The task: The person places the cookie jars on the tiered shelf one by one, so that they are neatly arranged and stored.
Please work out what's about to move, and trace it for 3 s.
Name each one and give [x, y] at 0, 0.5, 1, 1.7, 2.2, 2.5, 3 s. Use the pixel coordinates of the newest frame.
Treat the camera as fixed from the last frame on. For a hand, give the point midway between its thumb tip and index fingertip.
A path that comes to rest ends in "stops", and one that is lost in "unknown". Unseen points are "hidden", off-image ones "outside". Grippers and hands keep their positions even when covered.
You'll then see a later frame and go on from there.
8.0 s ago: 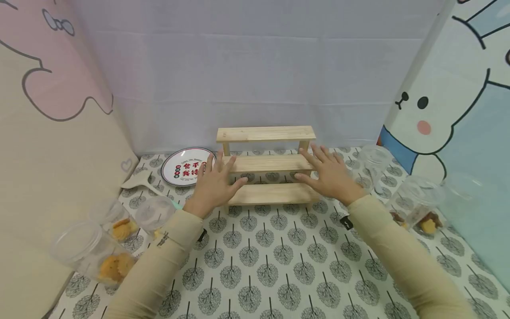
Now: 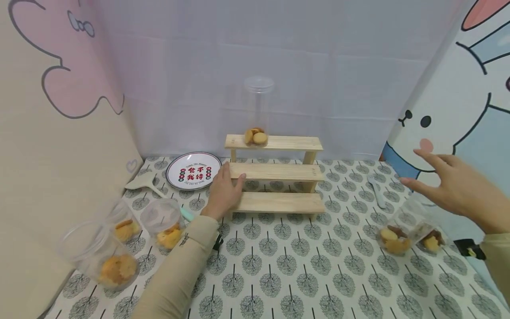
clear jar of golden and brown cookies: [409, 224] [409, 224] [409, 224] [407, 222] [407, 220] [407, 204] [392, 170]
right hand: [409, 163] [410, 188] [409, 196] [408, 197] [409, 194] [407, 179] [390, 144]

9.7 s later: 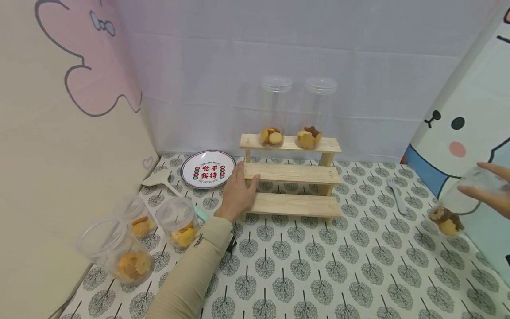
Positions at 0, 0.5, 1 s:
clear jar of chocolate and yellow cookies: [465, 201] [443, 165] hidden
right hand: [474, 167] [451, 130] unknown

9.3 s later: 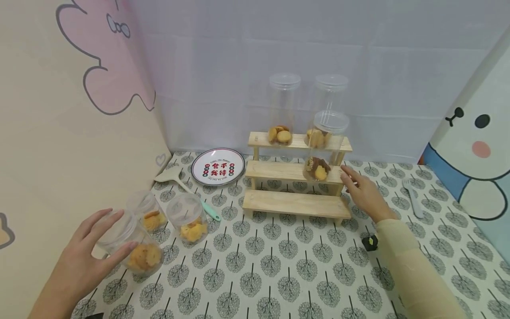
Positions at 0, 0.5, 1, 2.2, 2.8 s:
clear jar of orange cookies: [130, 245] [130, 245] [129, 246] [206, 215] hidden
left hand: [127, 230] [126, 230] [129, 236] [209, 201] unknown

